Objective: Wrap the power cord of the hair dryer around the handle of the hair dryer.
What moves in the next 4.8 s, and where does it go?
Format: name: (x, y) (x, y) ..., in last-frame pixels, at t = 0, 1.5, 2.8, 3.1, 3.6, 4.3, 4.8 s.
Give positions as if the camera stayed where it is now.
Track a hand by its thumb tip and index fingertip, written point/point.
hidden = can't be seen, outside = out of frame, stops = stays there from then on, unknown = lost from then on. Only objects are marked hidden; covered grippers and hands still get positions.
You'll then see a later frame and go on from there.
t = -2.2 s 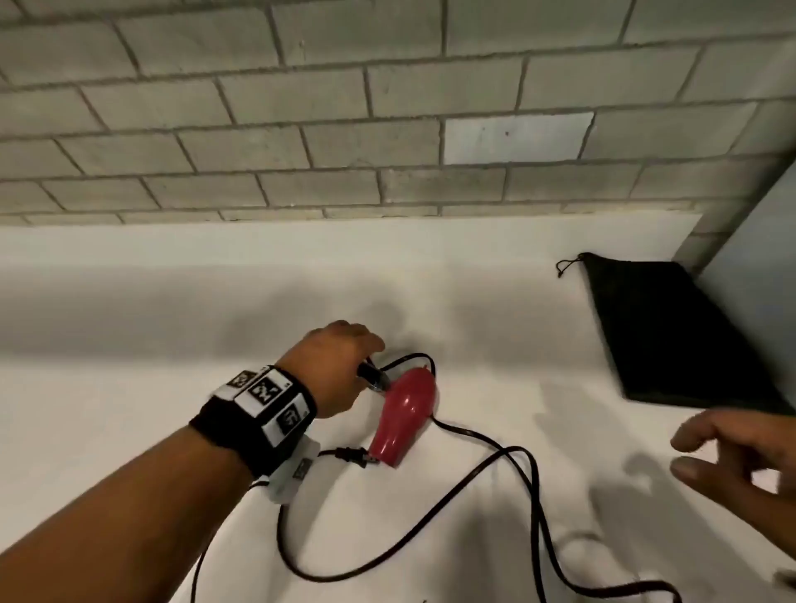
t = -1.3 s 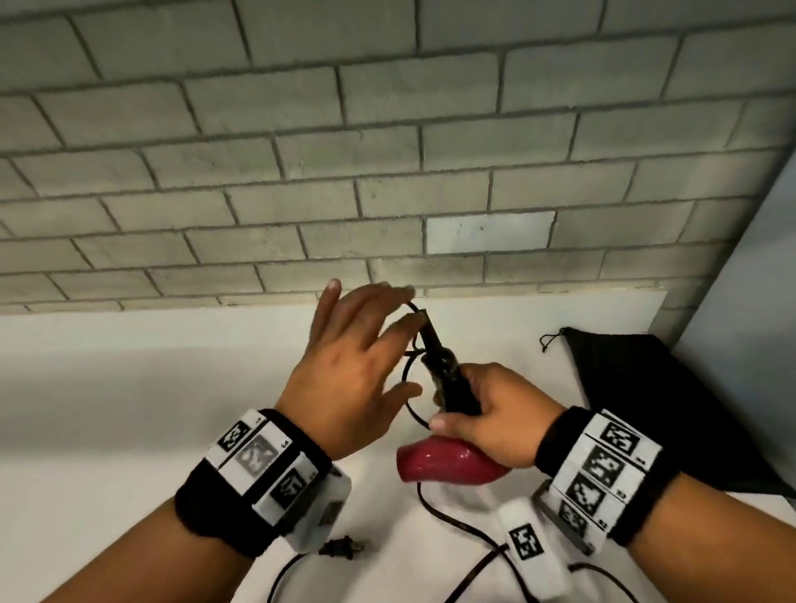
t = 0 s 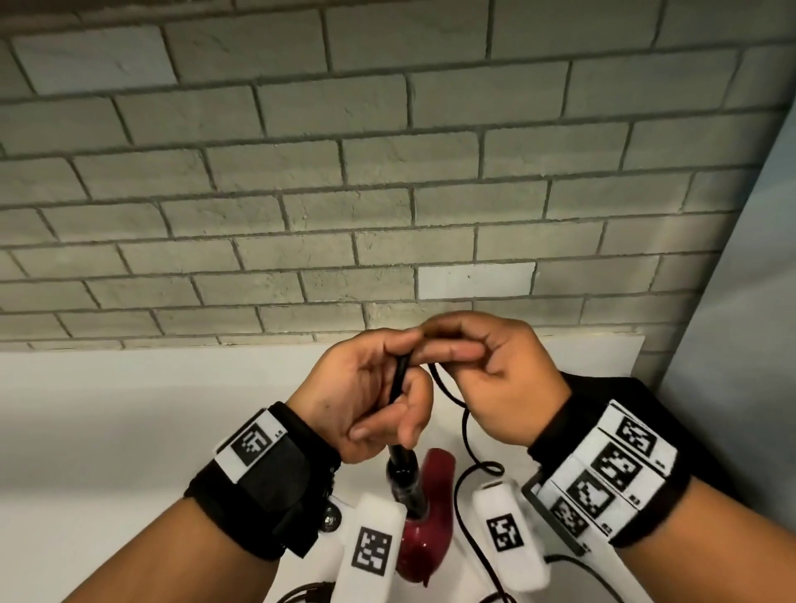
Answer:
red hair dryer with black cord: (424, 528) (441, 567) (373, 494) (417, 539) (429, 570) (425, 509) (405, 520)
left hand: (415, 338)/(476, 357) (443, 358)/(490, 414) (439, 373)/(450, 417) (430, 336)/(478, 409) (414, 336)/(424, 425) (333, 286)/(384, 286) (421, 331)/(420, 418)
right hand: (454, 358)/(418, 327) (436, 358)/(437, 377) (411, 408)/(431, 403) (422, 357)/(431, 356) (405, 356)/(416, 397) (414, 440)/(418, 436) (417, 358)/(439, 359)

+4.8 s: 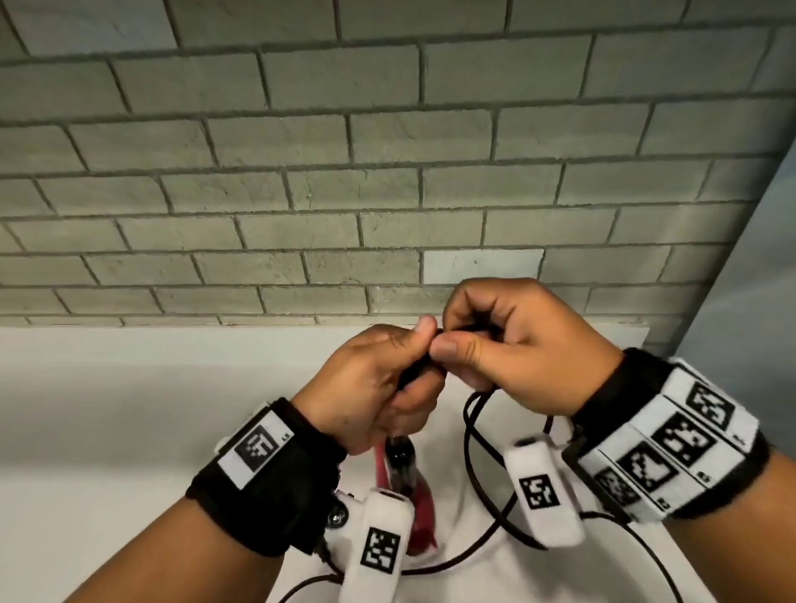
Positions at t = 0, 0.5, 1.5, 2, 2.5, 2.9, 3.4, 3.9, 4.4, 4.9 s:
red hair dryer with black cord: (413, 504) (397, 504) (341, 436) (439, 524) (338, 446) (397, 500) (414, 523) (417, 537) (368, 462) (365, 537)
left hand: (434, 313)/(430, 402) (424, 316)/(419, 407) (314, 264)/(361, 275) (428, 293)/(480, 369) (388, 339)/(376, 407) (416, 331)/(427, 427) (395, 308)/(406, 395) (363, 268)/(447, 311) (413, 320)/(424, 320) (372, 348)/(379, 442)
right hand: (428, 342)/(450, 343) (414, 339)/(419, 383) (410, 457)/(442, 469) (442, 293)/(453, 307) (476, 385)/(521, 383) (402, 346)/(408, 361) (429, 329)/(415, 337) (411, 381)/(410, 403) (416, 387)/(436, 419) (511, 258)/(606, 287)

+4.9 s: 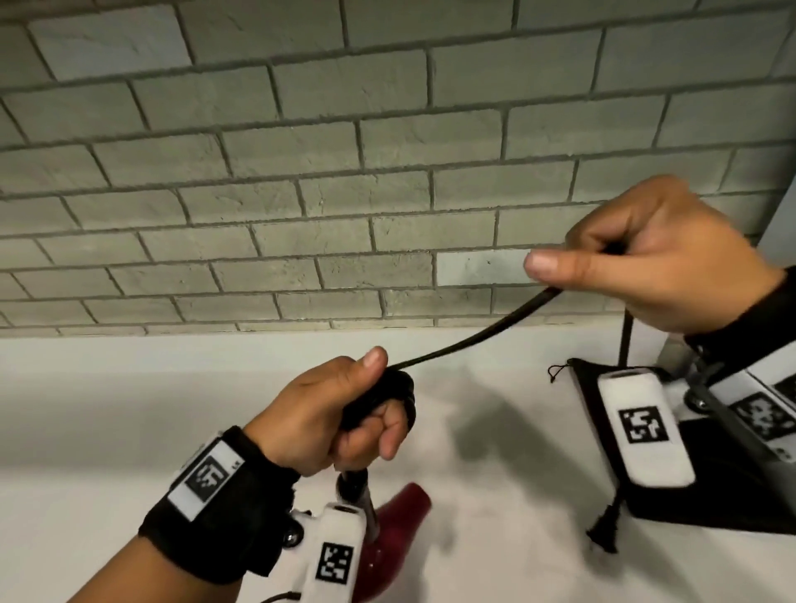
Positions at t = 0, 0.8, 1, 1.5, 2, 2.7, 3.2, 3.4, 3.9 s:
red hair dryer with black cord: (386, 542) (409, 534) (403, 510) (430, 531) (436, 543) (407, 499) (459, 538) (442, 522) (402, 454)
left hand: (387, 352)/(397, 446) (412, 324)/(435, 404) (409, 321)/(425, 386) (420, 312)/(434, 397) (430, 315)/(457, 390) (453, 317)/(475, 395) (389, 283)/(465, 311) (355, 251)/(436, 258) (396, 258)/(438, 279)
right hand: (525, 259)/(625, 286) (427, 285)/(480, 321) (433, 289)/(494, 333) (421, 273)/(425, 375) (402, 275)/(450, 375) (403, 302)/(436, 366) (416, 272)/(423, 337) (429, 345)/(412, 367) (408, 366)/(424, 418)

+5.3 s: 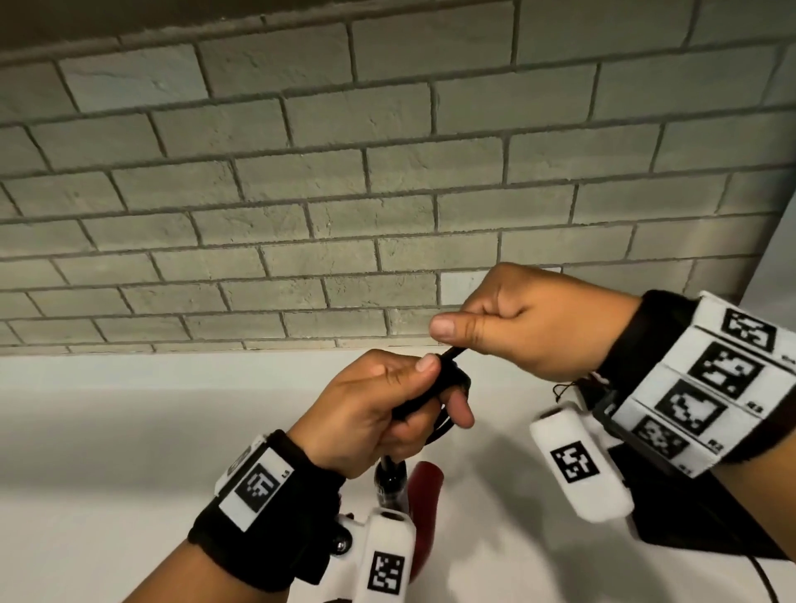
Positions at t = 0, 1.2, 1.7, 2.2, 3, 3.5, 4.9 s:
red hair dryer with black cord: (417, 512) (422, 520) (378, 454) (445, 514) (433, 477) (435, 520) (426, 457)
left hand: (441, 354)/(469, 413) (308, 244)/(393, 255) (411, 302)/(427, 324) (431, 301)/(492, 395) (423, 290)/(450, 331) (407, 270)/(420, 297) (428, 282)/(431, 311)
right hand: (423, 323)/(508, 342) (425, 382)/(437, 417) (428, 358)/(465, 398) (453, 252)/(489, 288) (428, 272)/(467, 331) (464, 328)/(462, 359) (421, 356)/(419, 350)

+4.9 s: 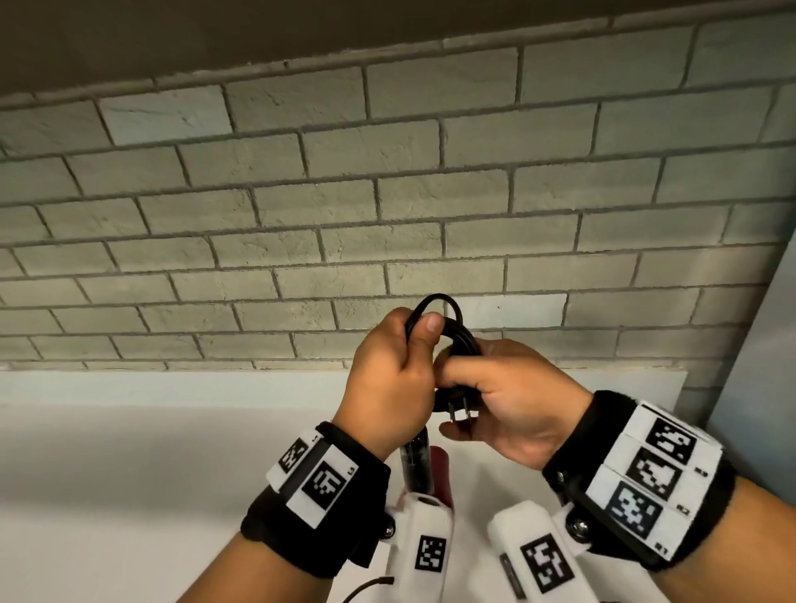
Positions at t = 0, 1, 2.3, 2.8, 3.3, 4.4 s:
red hair dryer with black cord: (432, 482) (478, 520) (469, 520) (453, 488) (487, 506) (469, 482)
left hand: (435, 310)/(438, 337) (441, 301)/(453, 328) (451, 320)/(464, 349) (477, 342)/(477, 345) (480, 348)/(489, 358) (490, 321)/(480, 326)
right hand: (427, 382)/(425, 375) (456, 382)/(446, 366) (484, 383)/(464, 338) (497, 383)/(487, 351) (515, 384)/(481, 351) (484, 365)/(488, 402)

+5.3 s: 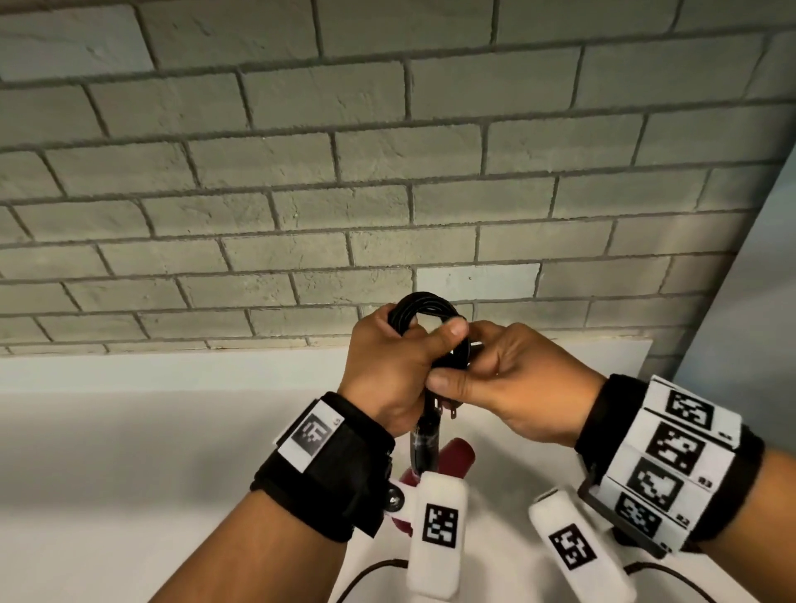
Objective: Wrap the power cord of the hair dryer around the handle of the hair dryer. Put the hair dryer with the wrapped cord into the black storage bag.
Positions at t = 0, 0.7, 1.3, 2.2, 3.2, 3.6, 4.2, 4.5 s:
red hair dryer with black cord: (438, 468) (551, 468) (535, 496) (548, 529) stops
black drawstring storage bag: hidden (657, 457) (657, 457) (621, 435) (466, 410) (410, 410) (370, 397) (366, 372)
left hand: (459, 327)/(437, 330) (441, 460)/(426, 452) (455, 550)/(445, 504) (378, 475)/(388, 454) (404, 384)/(390, 391) (394, 386)/(386, 369) (396, 373)/(400, 355) (320, 334)/(339, 334)
right hand: (423, 382)/(467, 416) (494, 489)/(470, 482) (500, 552)/(483, 556) (592, 485)/(608, 471) (517, 358)/(495, 318) (415, 335)/(409, 330) (390, 362)/(394, 379) (420, 363)/(416, 374)

